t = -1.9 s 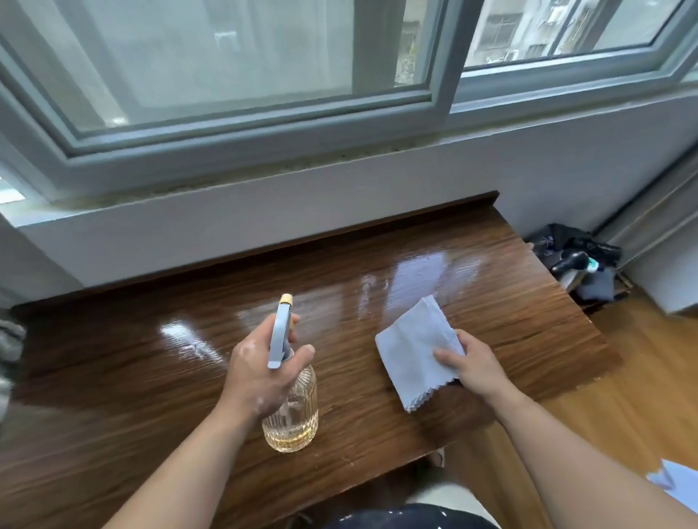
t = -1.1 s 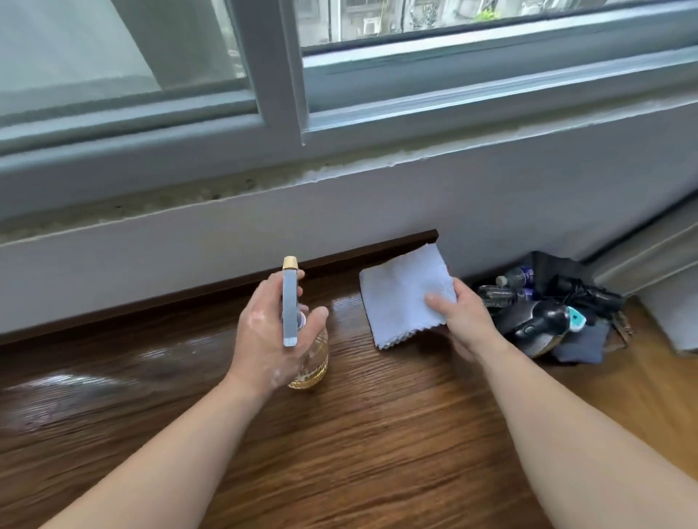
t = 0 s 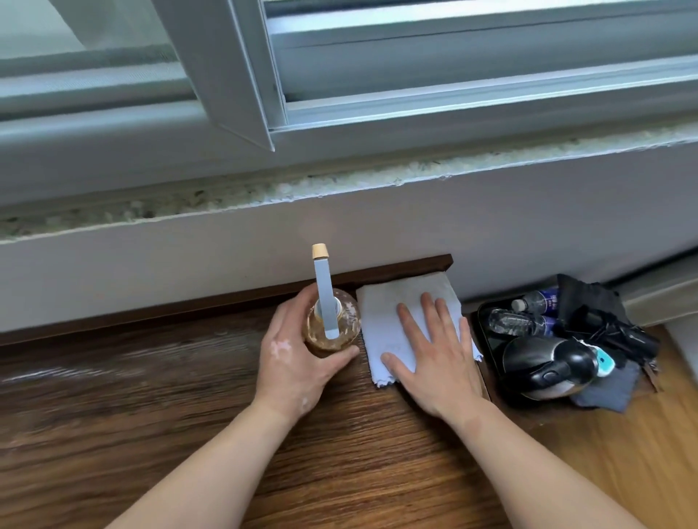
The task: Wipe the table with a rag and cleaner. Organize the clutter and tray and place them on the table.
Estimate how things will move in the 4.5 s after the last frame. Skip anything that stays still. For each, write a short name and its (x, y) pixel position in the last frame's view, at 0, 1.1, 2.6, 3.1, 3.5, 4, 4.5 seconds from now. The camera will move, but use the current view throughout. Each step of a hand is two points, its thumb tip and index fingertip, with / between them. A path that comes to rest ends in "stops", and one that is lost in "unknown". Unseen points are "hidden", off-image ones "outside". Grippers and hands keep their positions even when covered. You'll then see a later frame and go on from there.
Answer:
left hand: (357, 351)/(321, 290) (312, 474)/(292, 424) (680, 514)/(660, 512) (640, 495)/(632, 506) (645, 476)/(616, 475) (581, 408)/(549, 388) (581, 399)/(524, 368)
right hand: (389, 350)/(404, 303) (449, 482)/(465, 425) outside outside outside (661, 389)/(668, 356) (628, 384)/(640, 357)

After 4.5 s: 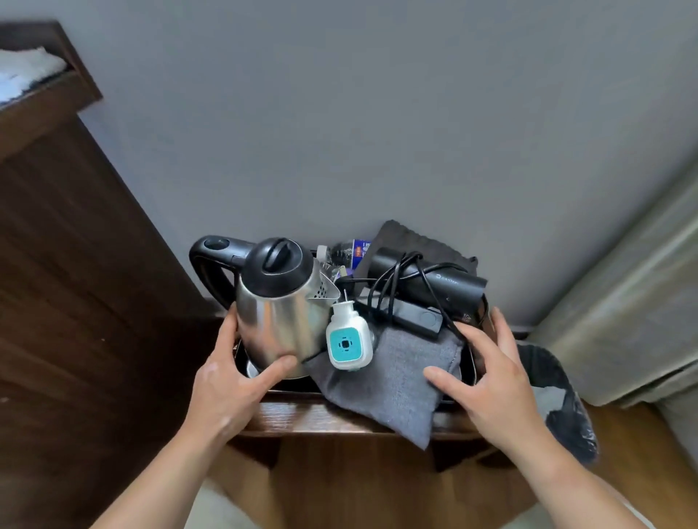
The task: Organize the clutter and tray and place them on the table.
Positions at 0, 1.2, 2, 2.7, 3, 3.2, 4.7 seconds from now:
white and teal plug-in mosquito repeller: (348, 339) (348, 339) (358, 344) (358, 348) (360, 347) (361, 348) hidden
gray cloth pouch: (395, 365) (403, 366) (412, 327) (407, 362) (401, 361) (403, 358) hidden
left hand: (297, 362)/(241, 302) (303, 375)/(239, 298) (300, 373)/(241, 298) (296, 366)/(244, 292) (299, 368)/(249, 285) (303, 369)/(251, 290) unknown
right hand: (423, 378)/(445, 326) (378, 410)/(433, 340) (353, 365)/(374, 340) (423, 369)/(470, 318) (404, 349)/(450, 310) (404, 354)/(454, 310) unknown

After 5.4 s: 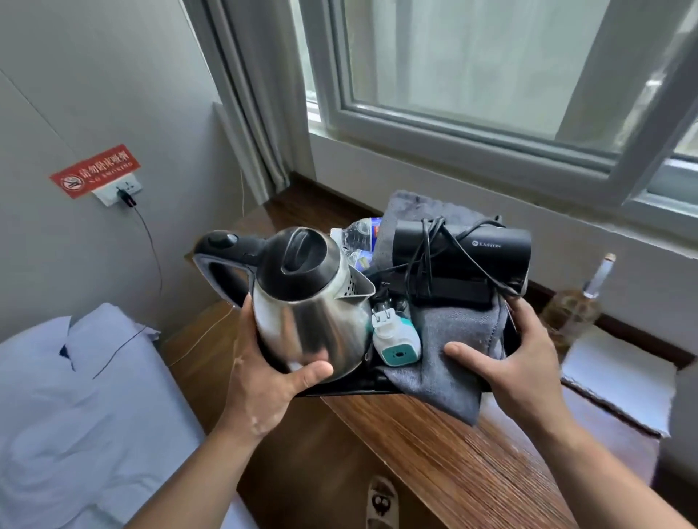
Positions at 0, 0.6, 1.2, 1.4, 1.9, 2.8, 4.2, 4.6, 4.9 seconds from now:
black tray: (376, 338) (321, 284) (283, 277) (281, 281) (282, 270) stops
steel electric kettle: (310, 305) (267, 250) (241, 239) stops
white and teal plug-in mosquito repeller: (395, 339) (319, 280) (263, 271) (263, 274) (261, 266) (256, 262) (359, 198) (380, 229) (375, 226)
black hair dryer: (458, 259) (374, 232) (317, 250) (315, 258) (309, 259) (303, 257) stops
gray cloth pouch: (447, 344) (350, 279) (281, 275) (278, 279) (272, 272) (322, 225) stops
water bottle with blue label: (365, 233) (330, 218) (315, 240) (318, 247) (320, 246) (324, 254) stops
water bottle with blue label: (358, 260) (305, 231) (285, 235) stops
left hand: (331, 365)/(275, 300) (263, 292)/(249, 284) (224, 267)/(236, 229) (227, 268)/(241, 237) (232, 259)/(248, 229) (236, 282)/(234, 266) (357, 204)/(361, 191) (375, 235)/(385, 222) (347, 197)/(353, 179)
right hand: (446, 351)/(486, 288) (342, 279)/(385, 253) (273, 282)/(322, 279) (272, 287)/(314, 280) (267, 284)/(303, 274) (291, 274)/(318, 276) (341, 314)/(335, 314) (343, 316)/(335, 315) (316, 320)/(339, 316)

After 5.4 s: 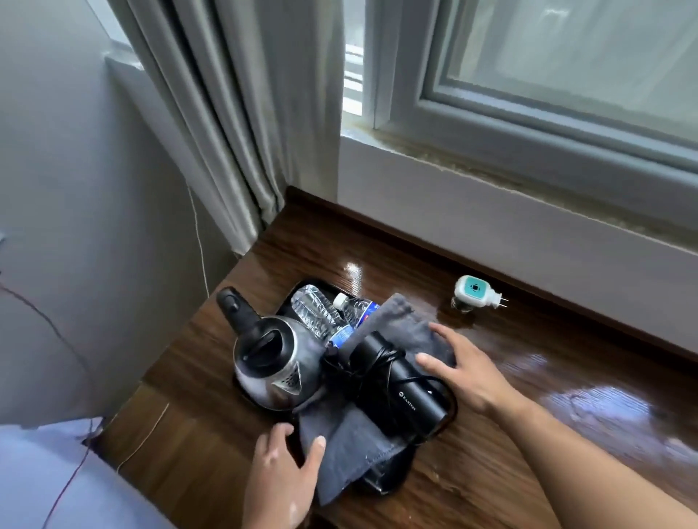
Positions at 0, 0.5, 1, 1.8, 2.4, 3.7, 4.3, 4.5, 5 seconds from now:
black hair dryer: (398, 387) (392, 386) (418, 388) (574, 515) (578, 512) (567, 487) stops
gray cloth pouch: (365, 420) (355, 425) (370, 415) (529, 490) (514, 482) stops
water bottle with blue label: (358, 311) (358, 311) (358, 311) (358, 311) (358, 311) (381, 337) (448, 322) (458, 335) (437, 356)
water bottle with blue label: (322, 316) (322, 316) (322, 316) (322, 316) (322, 316) (342, 344) (355, 318) (385, 312) (385, 330)
left hand: (323, 440)/(302, 432) (334, 455)/(340, 408) (369, 452)/(368, 387) (502, 528)/(519, 464) (437, 421)/(440, 349) (306, 323)/(330, 304) (318, 309)/(346, 294) (347, 316)/(376, 297) (362, 342)/(383, 323)
right hand: (416, 355)/(427, 326) (394, 429)/(410, 343) (421, 444)/(439, 359) outside/(617, 518) (575, 511)/(621, 469) (394, 344)/(401, 317) (419, 335)/(447, 308) (416, 336)/(448, 318) (400, 350)/(434, 336)

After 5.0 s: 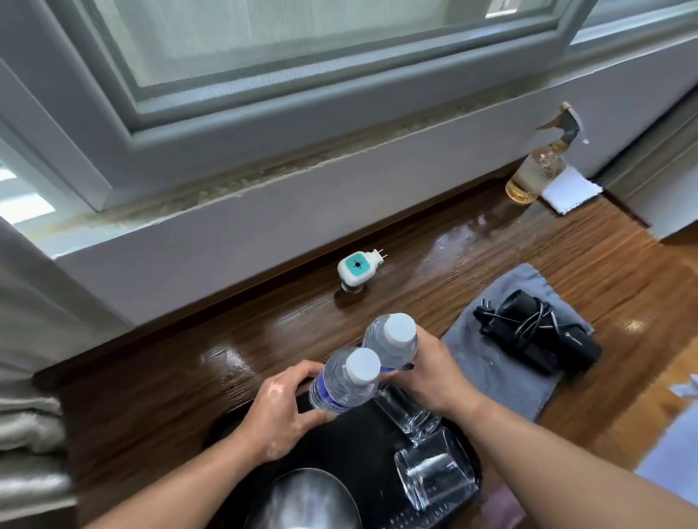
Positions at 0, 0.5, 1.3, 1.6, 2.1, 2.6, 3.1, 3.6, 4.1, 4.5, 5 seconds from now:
water bottle with blue label: (389, 344) (390, 344) (396, 343) (400, 343) (405, 343) stops
water bottle with blue label: (342, 381) (335, 385) (357, 366) stops
left hand: (340, 416)/(335, 378) (330, 439)/(333, 360) (375, 372)/(371, 338) (379, 370)/(369, 335) (386, 371)/(366, 329) (391, 368)/(372, 332) (391, 372)/(368, 330) (393, 380)/(329, 331) (467, 507)/(394, 442) (438, 510)/(402, 443) (454, 522)/(406, 473)
right hand: (373, 380)/(380, 336) (389, 382)/(394, 322) (410, 342)/(400, 320) (411, 345)/(416, 319) (411, 348)/(426, 319) (418, 352)/(421, 322) (418, 353)/(409, 320) (446, 354)/(418, 284) (461, 416)/(422, 358) (440, 421)/(405, 365) (440, 429)/(408, 373)

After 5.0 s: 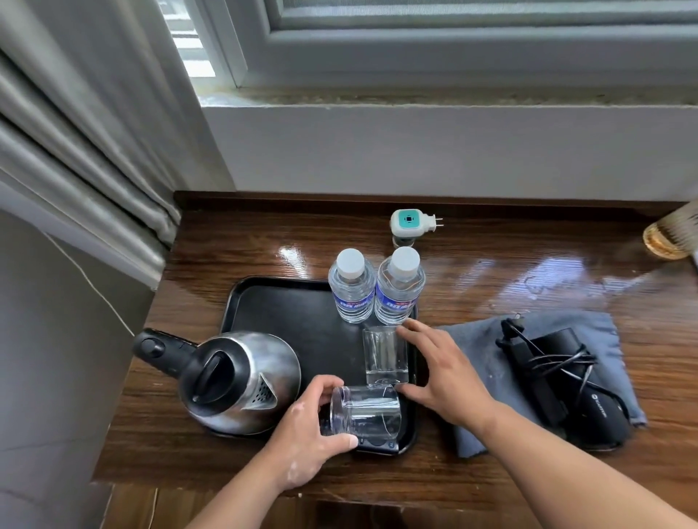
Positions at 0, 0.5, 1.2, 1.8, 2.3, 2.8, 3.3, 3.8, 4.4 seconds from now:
steel electric kettle: (238, 382) (238, 382) (238, 382) (238, 382) (238, 382) (227, 381) (228, 364) (243, 365) (251, 367)
clear drinking glass: (386, 356) (393, 364) (390, 354) (390, 342) stops
clear drinking glass: (365, 412) (339, 421) (342, 367) (345, 339) stops
left hand: (357, 445)/(346, 389) (346, 454)/(340, 390) (364, 388)/(314, 345) (353, 359)/(330, 339) (354, 408)/(335, 368) (217, 440)/(191, 395) (204, 402)/(200, 328) (215, 414)/(210, 325) (211, 431)/(208, 356)
right hand: (398, 385)/(398, 327) (400, 386)/(399, 333) (389, 368)/(403, 328) (395, 364)/(408, 326) (396, 406)/(410, 374) (259, 425)/(282, 338) (252, 433)/(280, 373) (257, 419)/(294, 354) (398, 455)/(409, 422)

